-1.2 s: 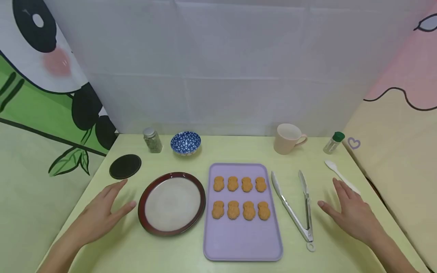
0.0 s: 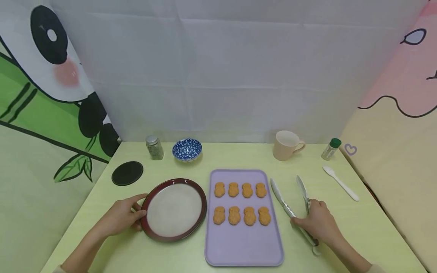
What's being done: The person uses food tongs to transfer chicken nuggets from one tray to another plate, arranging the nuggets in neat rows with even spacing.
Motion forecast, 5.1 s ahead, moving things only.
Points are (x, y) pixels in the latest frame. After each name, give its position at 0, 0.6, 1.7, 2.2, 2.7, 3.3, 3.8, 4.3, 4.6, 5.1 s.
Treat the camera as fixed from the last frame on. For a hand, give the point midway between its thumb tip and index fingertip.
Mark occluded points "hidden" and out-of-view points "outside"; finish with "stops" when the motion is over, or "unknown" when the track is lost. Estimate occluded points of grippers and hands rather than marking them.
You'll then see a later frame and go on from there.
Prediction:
metal food tongs: (298, 212) (298, 191) (249, 182) (247, 180) (201, 184) (189, 189) (192, 187) (241, 176) (260, 183) (262, 183)
chicken nugget: (219, 190) (219, 190) (219, 190) (216, 185) (171, 190) (160, 196) stops
right hand: (294, 211) (293, 194) (245, 181) (240, 179) (197, 183) (184, 191) (187, 186) (236, 176) (254, 182) (257, 182)

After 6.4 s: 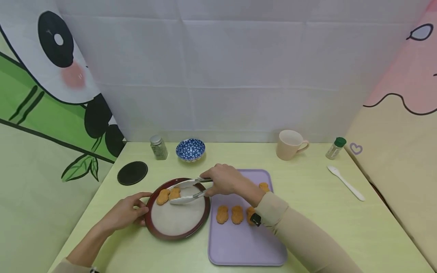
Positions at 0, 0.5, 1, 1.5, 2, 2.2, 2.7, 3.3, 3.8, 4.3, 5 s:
metal food tongs: (201, 187) (209, 183) (266, 179) (280, 184) (275, 182) (257, 180) (217, 185) (212, 187) (232, 180) (279, 183) (288, 182)
chicken nugget: (250, 189) (250, 189) (250, 189) (250, 189) (245, 187) (229, 186) (190, 191) (185, 195) stops
right hand: (197, 187) (207, 182) (262, 180) (276, 183) (271, 181) (255, 180) (214, 183) (209, 187) (228, 179) (277, 181) (284, 182)

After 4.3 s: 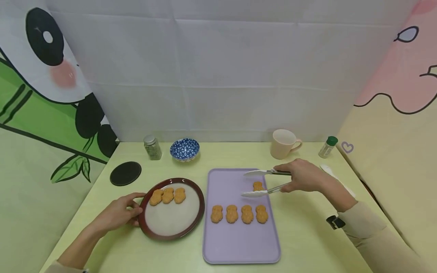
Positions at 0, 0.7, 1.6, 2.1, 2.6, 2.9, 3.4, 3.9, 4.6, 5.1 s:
metal food tongs: (273, 181) (281, 181) (219, 183) (214, 187) (229, 187) (247, 200) (247, 208) (235, 203) (181, 206) (179, 208)
chicken nugget: (258, 187) (254, 185) (194, 191) (190, 194) stops
chicken nugget: (216, 214) (216, 214) (216, 214) (216, 214) (216, 214) (216, 214) (216, 213) (204, 208) (155, 213) (152, 215)
right hand: (271, 180) (277, 181) (216, 183) (212, 186) (227, 186) (245, 198) (245, 206) (232, 201) (181, 205) (177, 208)

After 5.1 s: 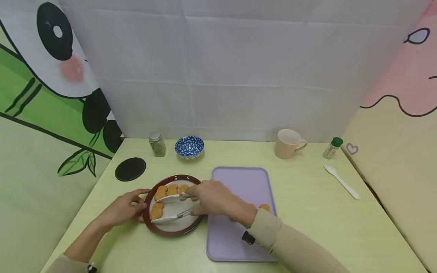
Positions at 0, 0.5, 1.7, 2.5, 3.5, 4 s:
metal food tongs: (184, 205) (199, 202) (267, 208) (208, 202) (206, 202) (262, 202)
chicken nugget: (236, 213) (236, 213) (235, 211) (179, 208) (170, 210) (170, 210)
right hand: (182, 205) (199, 200) (265, 207) (207, 201) (205, 200) (261, 200)

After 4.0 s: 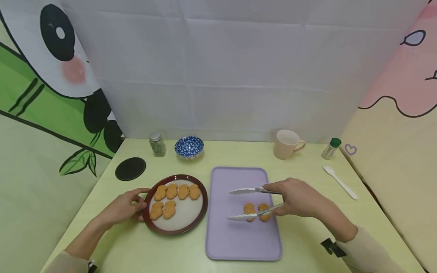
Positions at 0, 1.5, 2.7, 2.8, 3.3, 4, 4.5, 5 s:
metal food tongs: (261, 201) (226, 199) (239, 202) (253, 201) (292, 208) (288, 205) (231, 198) (220, 201)
chicken nugget: (249, 212) (195, 205) (181, 210) stops
chicken nugget: (264, 212) (264, 212) (264, 212) (264, 212) (264, 212) (258, 208) (203, 204) (194, 208)
right hand: (260, 200) (225, 199) (237, 201) (250, 201) (290, 207) (285, 204) (229, 199) (218, 202)

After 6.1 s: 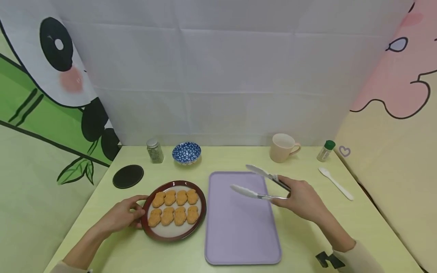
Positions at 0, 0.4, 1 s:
metal food tongs: (268, 187) (305, 194) (305, 205)
right hand: (266, 188) (302, 195) (300, 210)

